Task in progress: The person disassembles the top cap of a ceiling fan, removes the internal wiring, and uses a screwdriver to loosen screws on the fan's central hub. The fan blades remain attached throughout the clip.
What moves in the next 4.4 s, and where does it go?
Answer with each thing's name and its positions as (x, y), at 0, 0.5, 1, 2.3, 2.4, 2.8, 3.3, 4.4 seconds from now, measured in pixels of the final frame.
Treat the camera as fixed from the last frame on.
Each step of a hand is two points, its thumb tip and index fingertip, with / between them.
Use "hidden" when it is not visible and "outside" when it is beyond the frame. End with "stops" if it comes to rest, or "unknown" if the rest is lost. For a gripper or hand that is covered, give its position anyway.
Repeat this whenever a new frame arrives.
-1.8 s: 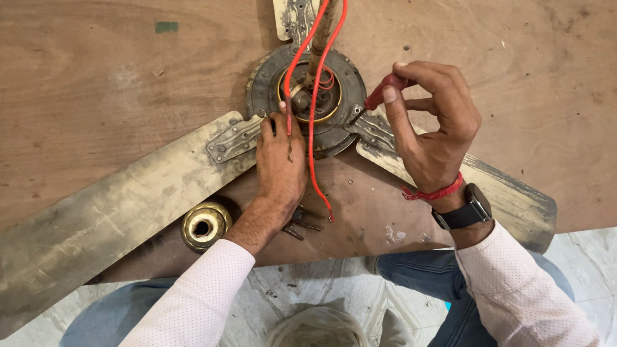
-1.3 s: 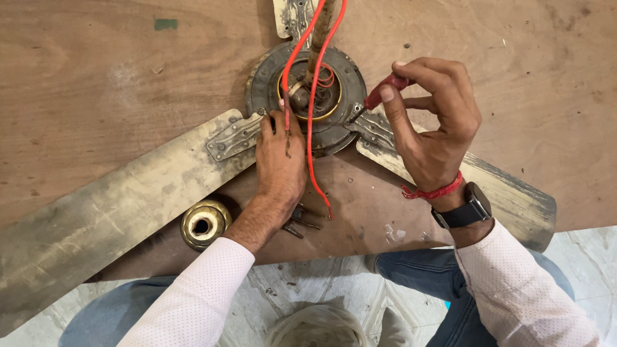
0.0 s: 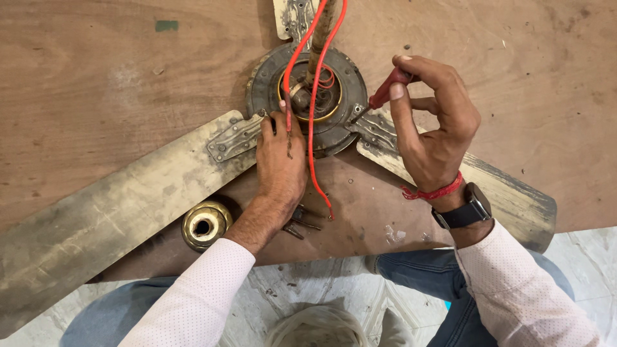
red-handled screwdriver: (382, 93) (381, 94) (378, 95) (372, 130) (371, 131) (378, 121) (350, 173) (351, 171)
left hand: (293, 153)/(287, 111) (293, 153)/(285, 107) (296, 152)/(284, 107) (303, 161)/(286, 107) stops
right hand: (398, 82)/(403, 61) (396, 83)/(405, 62) (387, 86)/(403, 61) (356, 129)/(352, 118) (355, 130)/(351, 119) (359, 124)/(360, 112) (339, 188)/(339, 176) (347, 184)/(345, 174)

